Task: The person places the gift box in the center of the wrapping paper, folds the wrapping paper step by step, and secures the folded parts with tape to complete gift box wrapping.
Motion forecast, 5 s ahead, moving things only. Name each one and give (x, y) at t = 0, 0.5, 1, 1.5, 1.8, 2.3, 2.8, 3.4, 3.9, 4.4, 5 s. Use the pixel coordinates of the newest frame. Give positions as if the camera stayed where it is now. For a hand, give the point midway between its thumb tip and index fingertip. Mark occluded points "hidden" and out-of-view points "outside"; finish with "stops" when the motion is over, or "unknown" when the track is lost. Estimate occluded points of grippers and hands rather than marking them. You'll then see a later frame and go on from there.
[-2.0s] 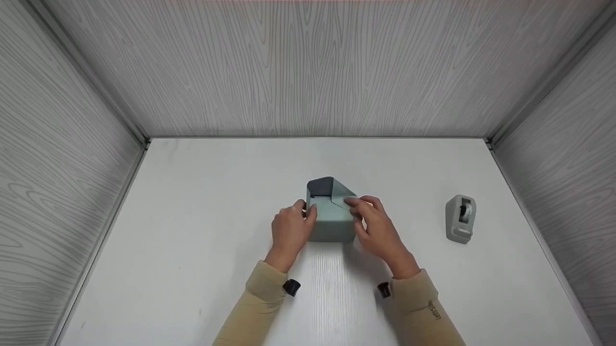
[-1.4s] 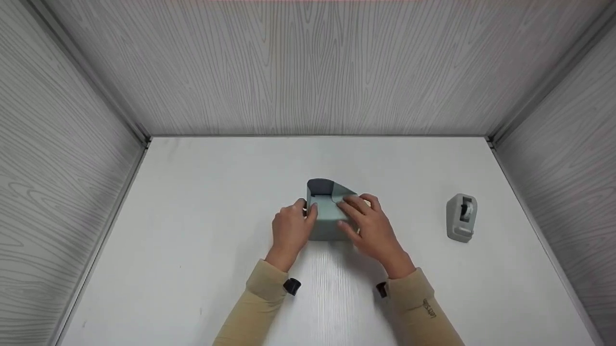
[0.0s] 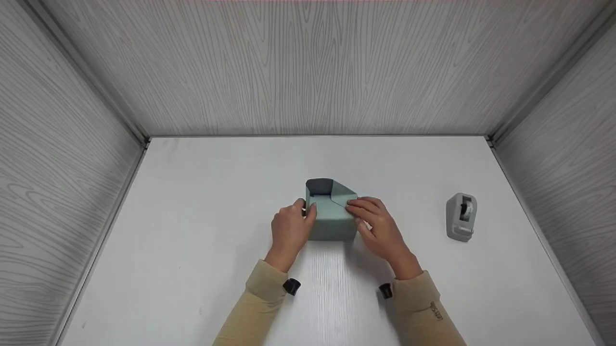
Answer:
right hand: (348, 207) (334, 203) (349, 186) (347, 189) (346, 188) (344, 185) (342, 182) (336, 179) (330, 175) (327, 172) (345, 189)

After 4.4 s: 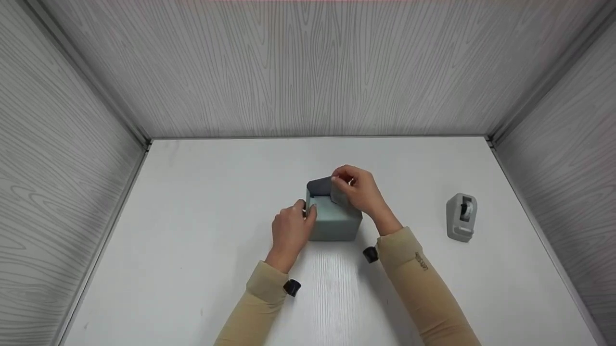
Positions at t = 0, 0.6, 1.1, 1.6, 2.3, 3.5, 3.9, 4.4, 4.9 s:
left hand: (307, 206) (307, 205) (308, 205) (308, 206) (304, 209) (301, 199) (303, 196) stops
right hand: (328, 173) (345, 189) (338, 207) stops

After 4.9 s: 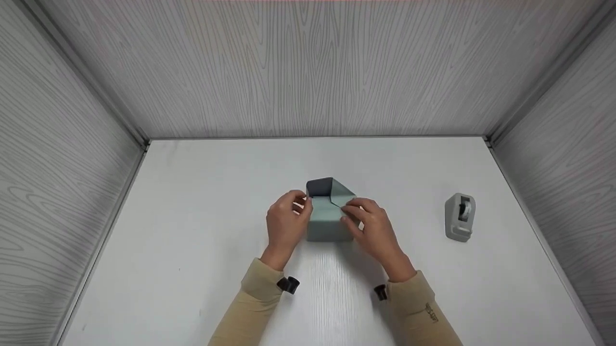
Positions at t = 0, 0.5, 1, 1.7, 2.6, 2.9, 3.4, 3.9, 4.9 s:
left hand: (305, 194) (310, 203) (318, 204) (321, 207) (313, 213) (323, 212) (319, 201) (310, 190) (314, 189)

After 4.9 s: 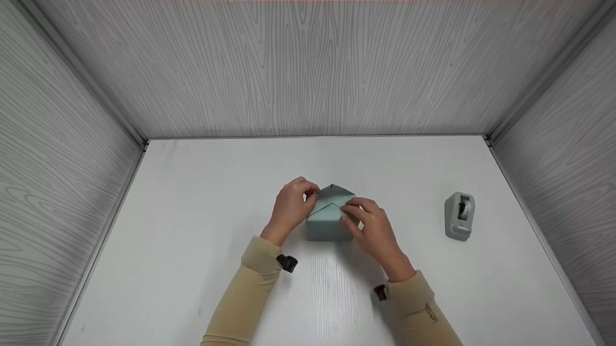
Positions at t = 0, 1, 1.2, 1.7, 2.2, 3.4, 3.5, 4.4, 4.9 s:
left hand: (314, 189) (317, 186) (318, 185) (322, 183) (324, 180) (326, 206) (325, 207) (318, 213) (320, 205)

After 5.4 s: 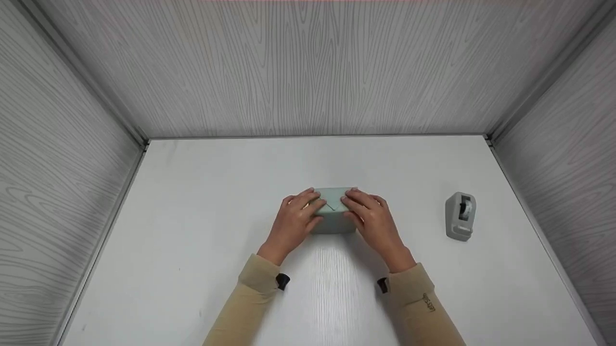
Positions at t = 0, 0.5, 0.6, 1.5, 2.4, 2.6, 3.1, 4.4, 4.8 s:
right hand: (339, 201) (366, 198) (380, 197) (465, 212) (463, 218) (463, 218) (465, 219) (460, 224) (458, 229)

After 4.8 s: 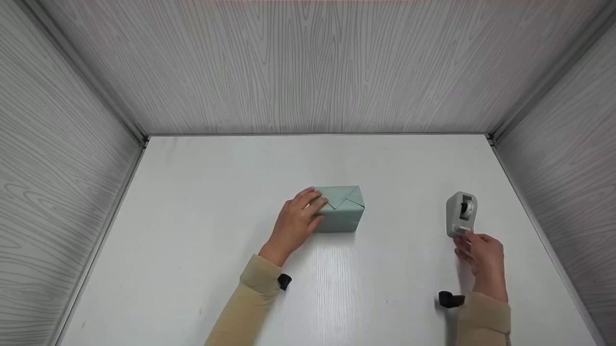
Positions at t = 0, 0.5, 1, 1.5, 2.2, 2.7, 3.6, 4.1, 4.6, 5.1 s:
piece of clear tape: (467, 229) (463, 235) (463, 233) (464, 237) (430, 230) (366, 227) (333, 207) stops
right hand: (459, 229) (459, 235) (461, 235) (465, 237) (424, 231) (360, 237) (328, 217) (327, 216) (328, 220) (328, 215)

